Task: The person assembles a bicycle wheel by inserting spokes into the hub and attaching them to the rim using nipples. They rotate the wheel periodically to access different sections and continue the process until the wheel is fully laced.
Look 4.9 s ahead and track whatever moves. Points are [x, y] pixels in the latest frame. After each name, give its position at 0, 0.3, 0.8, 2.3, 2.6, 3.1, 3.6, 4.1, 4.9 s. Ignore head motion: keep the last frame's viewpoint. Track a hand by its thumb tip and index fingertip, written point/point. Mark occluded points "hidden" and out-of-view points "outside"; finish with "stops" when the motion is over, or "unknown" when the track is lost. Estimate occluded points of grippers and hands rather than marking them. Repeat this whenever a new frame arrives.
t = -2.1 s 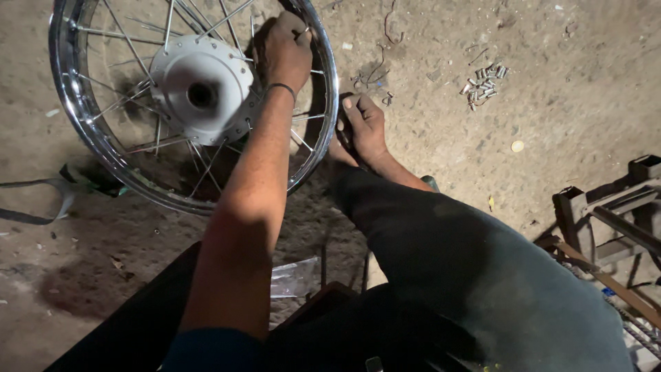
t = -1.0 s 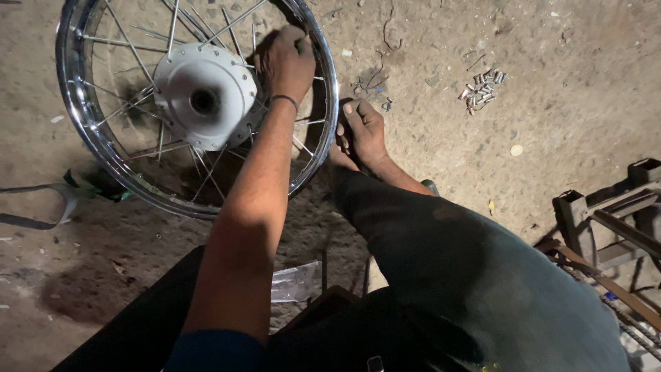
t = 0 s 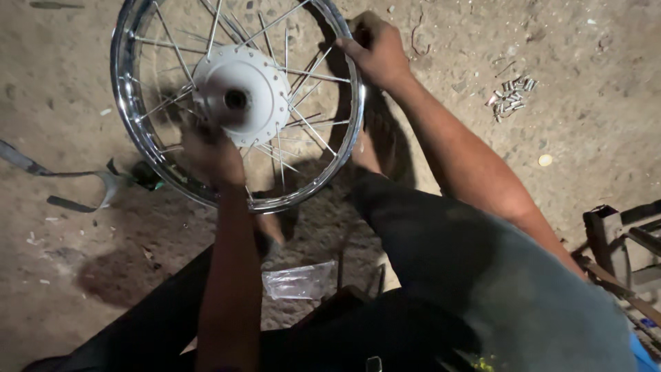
small silver spoke nipple: hidden hidden hidden hidden hidden hidden [397, 99] [376, 92] [367, 93]
left hand: [211, 117]/[197, 112] [197, 109]/[182, 99] [246, 89]/[228, 73] [329, 79]/[332, 71] [327, 89]/[341, 66] [350, 94]/[352, 89] [354, 97]/[354, 94] [354, 95]/[355, 91] [353, 91]/[355, 89]
right hand: [344, 44]/[357, 37] [355, 83]/[366, 70] [351, 144]/[361, 114] [478, 84]/[484, 88] [510, 88]/[519, 78] [484, 85]/[488, 89] [406, 93]/[402, 93] [372, 98]/[369, 94] [371, 96]/[374, 97]

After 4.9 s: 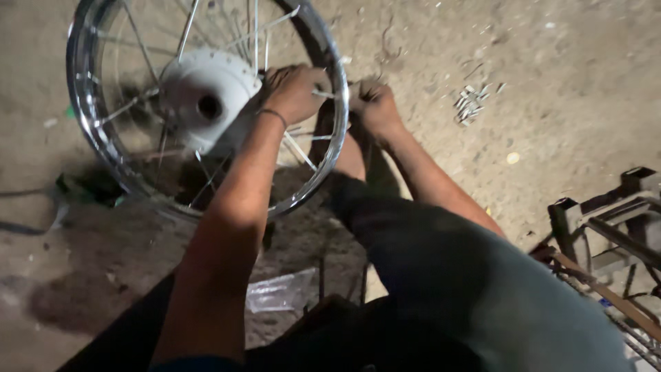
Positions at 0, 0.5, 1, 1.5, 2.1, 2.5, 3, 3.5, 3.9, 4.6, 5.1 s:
left hand: [327, 94]/[329, 93] [327, 97]/[326, 93] [330, 98]/[326, 97] [327, 89]/[322, 93] [308, 69]/[316, 49] [308, 69]/[316, 51] [322, 54]/[318, 53] [321, 56]/[317, 53] [320, 55]/[317, 54] [320, 53]/[317, 51] [323, 58]/[317, 51]
right hand: [346, 99]/[348, 100] [351, 116]/[352, 131] [342, 151]/[348, 141] [356, 141]/[354, 133] [336, 47]/[332, 46] [331, 45]/[331, 44] [354, 91]/[351, 91] [355, 116]/[347, 126] stops

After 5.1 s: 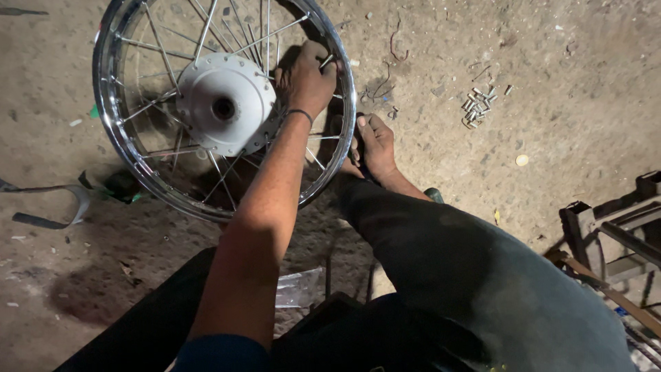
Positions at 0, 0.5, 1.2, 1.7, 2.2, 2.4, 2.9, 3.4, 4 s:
chrome spoked wheel with silver hub: [224, 101] [223, 102] [222, 102] [225, 102] [226, 101] [228, 102] [228, 106] [229, 110] [227, 127]
left hand: [331, 61]/[325, 55] [331, 59]/[327, 57] [330, 57]/[328, 58] [341, 82]/[319, 58] [331, 86]/[319, 61] [326, 166]/[317, 144] [302, 195]/[301, 178] [301, 197]/[301, 178] [299, 192]/[297, 182]
right hand: [363, 119]/[356, 130] [362, 119]/[356, 131] [363, 120]/[356, 131] [342, 134]/[329, 124] [351, 117]/[345, 115] [393, 116]/[382, 136] [359, 128]/[356, 145] [399, 214]/[411, 226] outside

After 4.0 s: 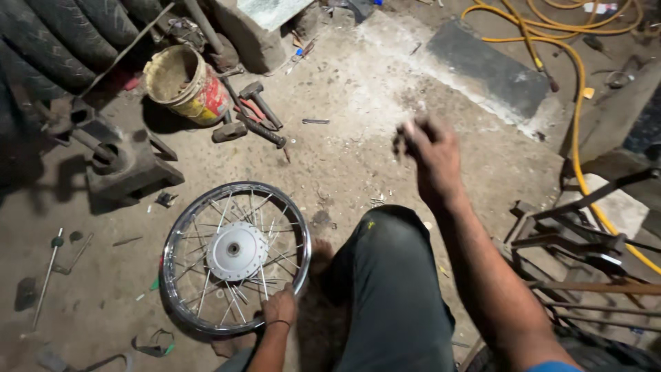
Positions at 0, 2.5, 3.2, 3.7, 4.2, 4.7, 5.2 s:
chrome spoked wheel with silver hub: [237, 255] [204, 258] [233, 239] [235, 250] [231, 253] [228, 254] [217, 261]
left hand: [289, 290]/[287, 286] [202, 190]/[214, 183] [291, 245]/[294, 237] [313, 278]/[303, 270] [295, 298]/[295, 291] [312, 281]/[303, 271] [245, 205]/[247, 209]
right hand: [407, 135]/[404, 144] [329, 155]/[329, 163] [343, 163]/[344, 173] [334, 175]/[334, 178] [281, 190]/[279, 190] [275, 197]/[272, 197] [252, 212]/[259, 213]

